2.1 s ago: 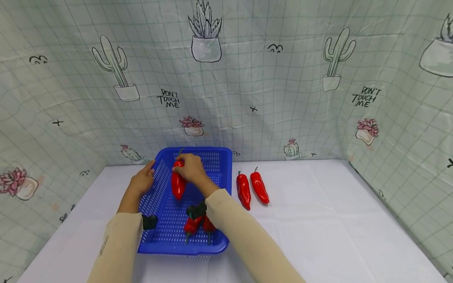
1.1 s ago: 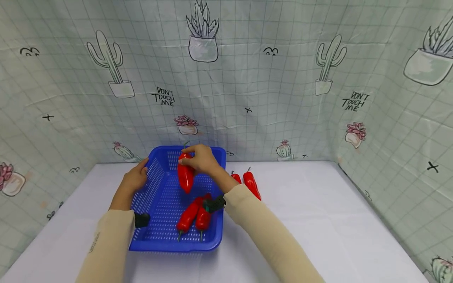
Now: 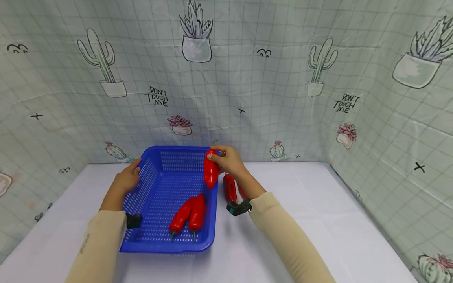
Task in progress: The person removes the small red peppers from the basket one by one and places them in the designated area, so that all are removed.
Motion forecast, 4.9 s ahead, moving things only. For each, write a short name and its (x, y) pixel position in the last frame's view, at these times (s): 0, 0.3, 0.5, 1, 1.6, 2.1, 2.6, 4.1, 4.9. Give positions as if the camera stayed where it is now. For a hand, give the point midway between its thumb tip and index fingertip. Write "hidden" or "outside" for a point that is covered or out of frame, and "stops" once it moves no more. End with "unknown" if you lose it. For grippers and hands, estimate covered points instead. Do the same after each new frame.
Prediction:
small red pepper: (210, 170) (219, 168) (224, 170) (235, 173) (252, 178) (255, 182) (255, 186) (251, 186) (251, 186)
right hand: (211, 152) (219, 151) (223, 154) (234, 156) (251, 161) (255, 165) (256, 169) (279, 161) (271, 142)

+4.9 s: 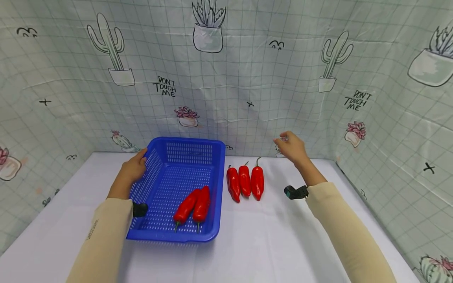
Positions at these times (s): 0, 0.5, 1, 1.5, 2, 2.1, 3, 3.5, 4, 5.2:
right hand: (278, 138) (266, 134) (249, 134) (228, 136) (214, 140) (211, 141) (194, 153) (185, 167) (181, 186) (175, 194)

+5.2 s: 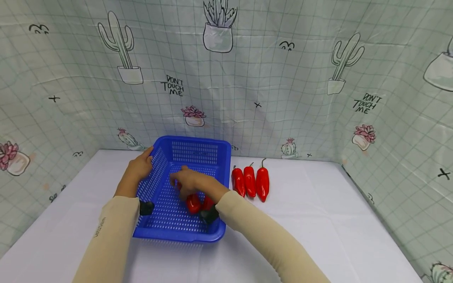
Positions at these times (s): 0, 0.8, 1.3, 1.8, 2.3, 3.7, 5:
small red pepper: (190, 199) (182, 183) (183, 192) (195, 209) (193, 207) (242, 172) (279, 173)
right hand: (181, 193) (176, 169) (184, 185) (184, 210) (184, 204) (239, 153) (276, 155)

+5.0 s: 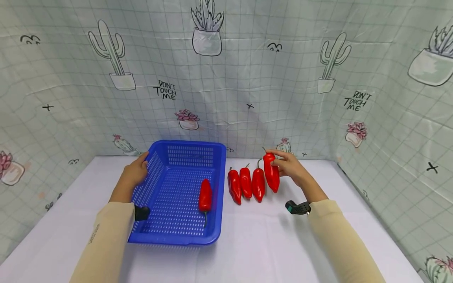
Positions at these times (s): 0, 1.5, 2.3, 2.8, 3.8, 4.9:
small red pepper: (272, 173) (271, 179) (270, 180) (266, 181) stops
small red pepper: (205, 197) (205, 197) (205, 197) (205, 197) (205, 197) (198, 202)
right hand: (271, 155) (274, 169) (277, 170) (278, 165) (217, 139) (194, 182)

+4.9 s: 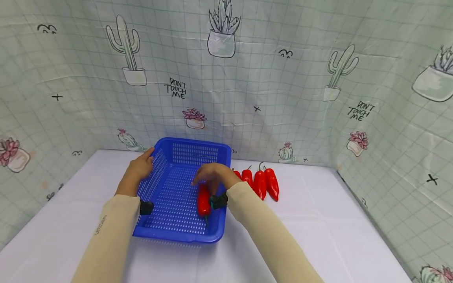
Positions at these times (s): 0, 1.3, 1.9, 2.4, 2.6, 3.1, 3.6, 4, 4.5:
small red pepper: (204, 200) (192, 192) (192, 199) (189, 200) (191, 196) (191, 184) (201, 172) (212, 164) (233, 153)
right hand: (198, 180) (188, 177) (187, 191) (177, 196) (177, 189) (182, 171) (198, 159) (210, 151) (232, 139)

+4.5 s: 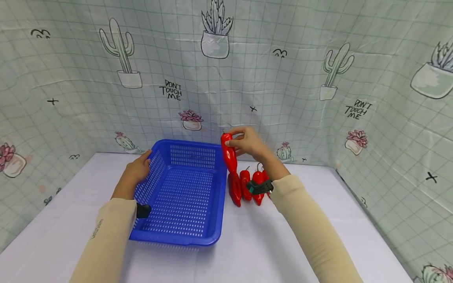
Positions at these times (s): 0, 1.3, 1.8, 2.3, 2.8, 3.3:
small red pepper: (229, 153) (265, 168) (271, 173) (280, 176) (284, 183) hidden
right hand: (228, 140) (266, 153) (273, 158) (282, 163) (285, 172) unknown

